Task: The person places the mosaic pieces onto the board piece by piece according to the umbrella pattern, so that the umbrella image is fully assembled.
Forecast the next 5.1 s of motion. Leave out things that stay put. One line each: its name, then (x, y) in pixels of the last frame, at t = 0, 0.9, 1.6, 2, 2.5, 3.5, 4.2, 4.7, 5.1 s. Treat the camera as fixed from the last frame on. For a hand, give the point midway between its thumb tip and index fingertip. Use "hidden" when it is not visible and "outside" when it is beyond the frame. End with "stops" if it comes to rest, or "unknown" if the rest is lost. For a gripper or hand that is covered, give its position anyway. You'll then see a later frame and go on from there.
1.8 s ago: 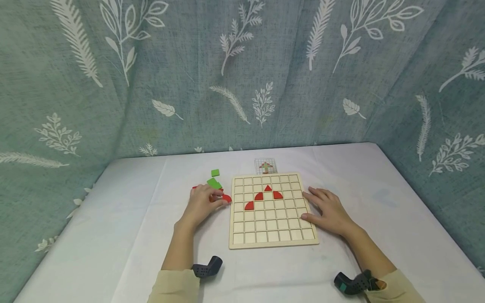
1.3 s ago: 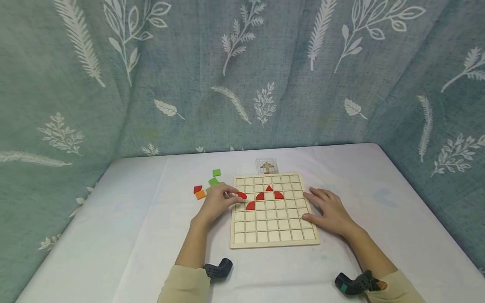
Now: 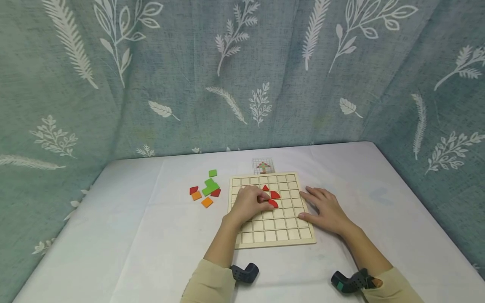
red quarter-circle tile: (274, 204) (286, 202) stops
left hand: (262, 204) (275, 202) (276, 202) (274, 201) (261, 199) (221, 194) (211, 194) stops

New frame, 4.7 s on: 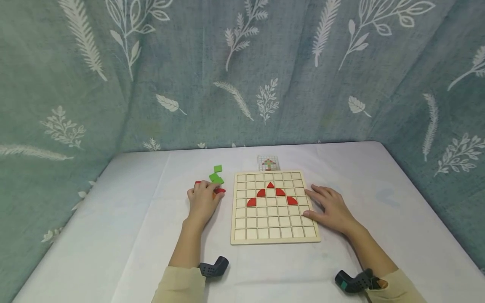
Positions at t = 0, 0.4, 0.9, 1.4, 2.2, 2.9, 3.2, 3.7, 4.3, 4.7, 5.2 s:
red quarter-circle tile: (221, 191) (223, 193) (227, 194) (237, 195) (261, 215) (273, 231) stops
left hand: (213, 189) (216, 191) (219, 194) (228, 197) (251, 217) (262, 233) (262, 235) (262, 233) (260, 232) (253, 223) (234, 210)

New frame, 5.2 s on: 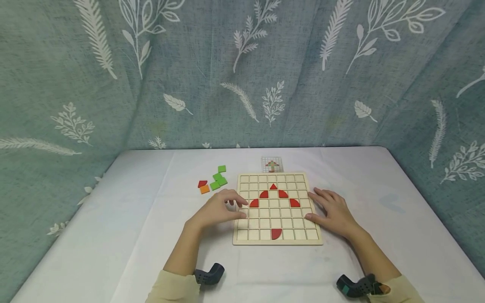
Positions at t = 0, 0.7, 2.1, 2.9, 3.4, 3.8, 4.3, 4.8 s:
red quarter-circle tile: (202, 183) (200, 186) (192, 190) (192, 195) (201, 201) (212, 204) (231, 213) (246, 225)
left hand: (237, 210) (208, 189) (186, 189) (189, 194) (199, 202) (209, 205) (227, 216) (242, 228)

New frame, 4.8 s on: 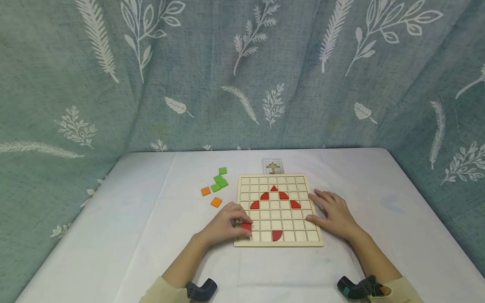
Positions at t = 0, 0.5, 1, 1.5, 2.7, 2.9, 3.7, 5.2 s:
red quarter-circle tile: (247, 226) (261, 233) (263, 234) stops
orange square tile: (217, 202) (217, 202) (217, 202) (217, 202) (215, 200) (217, 201) (220, 203) (253, 200)
left hand: (243, 230) (257, 237) (257, 234) (260, 235) (215, 198) (211, 199) (212, 204) (245, 200)

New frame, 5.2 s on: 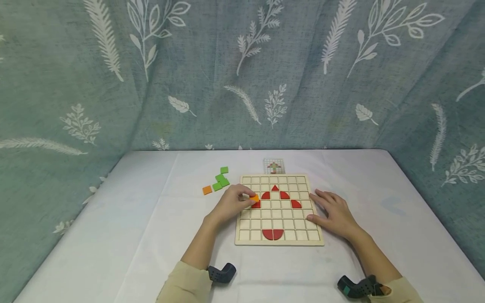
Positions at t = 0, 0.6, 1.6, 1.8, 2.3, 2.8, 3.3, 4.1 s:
orange square tile: (255, 199) (273, 203) stops
left hand: (247, 199) (265, 202) (266, 202) (265, 201) (258, 197) (249, 198) (233, 193) (207, 186)

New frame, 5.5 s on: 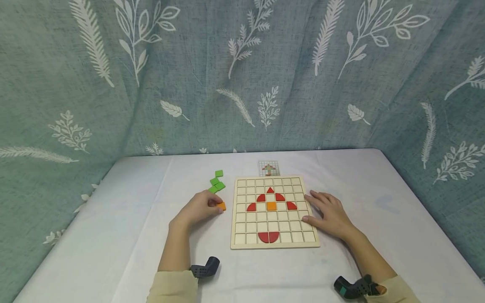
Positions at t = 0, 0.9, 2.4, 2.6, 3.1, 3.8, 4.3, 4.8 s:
orange square tile: (221, 206) (244, 212) (271, 225) stops
left hand: (215, 207) (237, 213) (262, 225) (260, 225) (262, 226) (257, 211) (236, 193) (218, 190)

